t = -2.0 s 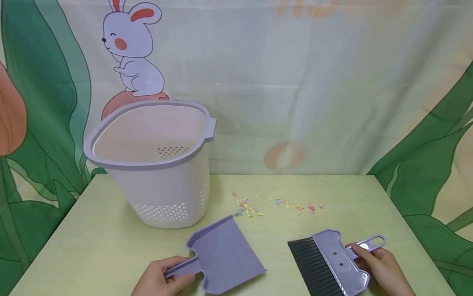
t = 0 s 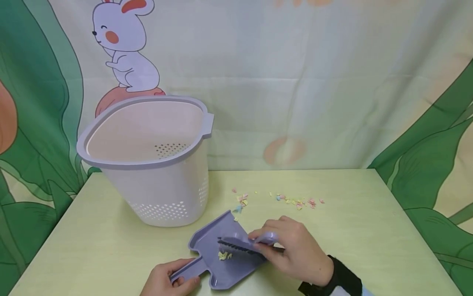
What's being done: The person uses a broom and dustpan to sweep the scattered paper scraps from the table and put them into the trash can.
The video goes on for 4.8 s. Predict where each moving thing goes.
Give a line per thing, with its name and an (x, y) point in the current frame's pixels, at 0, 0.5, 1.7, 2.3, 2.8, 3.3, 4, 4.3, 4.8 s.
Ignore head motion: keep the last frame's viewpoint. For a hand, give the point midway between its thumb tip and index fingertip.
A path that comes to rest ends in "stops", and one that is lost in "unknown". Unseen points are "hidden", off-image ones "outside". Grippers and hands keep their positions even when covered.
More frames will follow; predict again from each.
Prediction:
purple hand broom with black bristles: (245, 244) (257, 208) (251, 212) (247, 230) (254, 222) (242, 234) (267, 234) (282, 230) (300, 227)
bunch of colorful paper scraps: (240, 206) (226, 254) (222, 247) (222, 248) (222, 249) (221, 251) (221, 257) stops
right hand: (246, 232) (255, 208) (251, 211) (248, 228) (251, 215) (244, 231) (262, 213) (272, 200) (290, 201)

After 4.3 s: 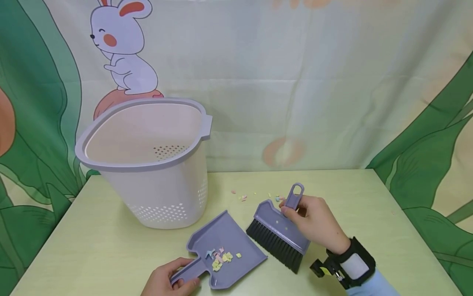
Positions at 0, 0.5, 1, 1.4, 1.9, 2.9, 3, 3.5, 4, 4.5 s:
purple dustpan: (225, 251) (225, 251) (227, 255) (231, 257) (228, 259) (232, 259) (233, 258) (236, 231) (215, 171) hidden
purple hand broom with black bristles: (281, 231) (299, 227) (302, 224) (257, 234) (270, 245) (335, 251) (335, 251) (334, 251) (334, 252) hidden
bunch of colorful paper scraps: (221, 258) (221, 258) (224, 262) (227, 265) (227, 265) (227, 268) (228, 268) (231, 238) (211, 180) hidden
left hand: (199, 257) (199, 258) (198, 258) (200, 257) (200, 258) (201, 258) (201, 257) (200, 233) (171, 184) unknown
right hand: (271, 201) (289, 201) (290, 222) (251, 229) (269, 213) (332, 223) stops

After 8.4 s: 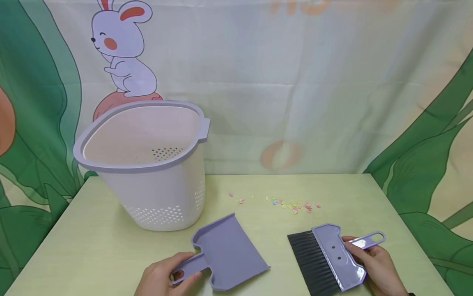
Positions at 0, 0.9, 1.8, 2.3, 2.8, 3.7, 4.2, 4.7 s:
purple hand broom with black bristles: (332, 257) (341, 233) (307, 221) (263, 256) (288, 231) (293, 221) (251, 263) (298, 214)
bunch of colorful paper scraps: (303, 206) (303, 206) (296, 209) (291, 210) (239, 264) (239, 265) (239, 272) (238, 271)
left hand: (198, 253) (207, 254) stops
right hand: (325, 229) (335, 203) (296, 220) (261, 254) (287, 214) (284, 220) (259, 249) (287, 210)

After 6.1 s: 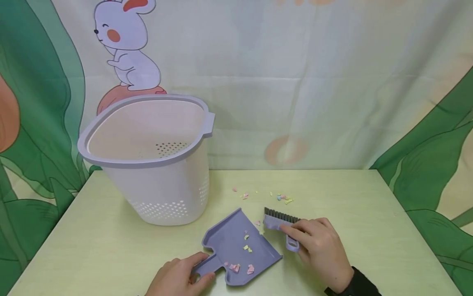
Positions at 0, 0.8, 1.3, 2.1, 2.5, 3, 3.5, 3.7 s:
purple dustpan: (238, 248) (237, 249) (239, 251) (238, 249) (241, 235) (258, 210) (227, 153) hidden
purple hand broom with black bristles: (282, 224) (285, 232) (277, 235) (318, 240) (333, 254) (334, 255) (333, 256) hidden
bunch of colorful paper scraps: (242, 259) (242, 260) (242, 263) (239, 260) (242, 249) (255, 225) (228, 169) hidden
left hand: (212, 253) (211, 254) (211, 255) (210, 249) (211, 240) (215, 215) (185, 169) unknown
right hand: (275, 223) (282, 222) (272, 231) (316, 209) (326, 222) (329, 228) (327, 228) unknown

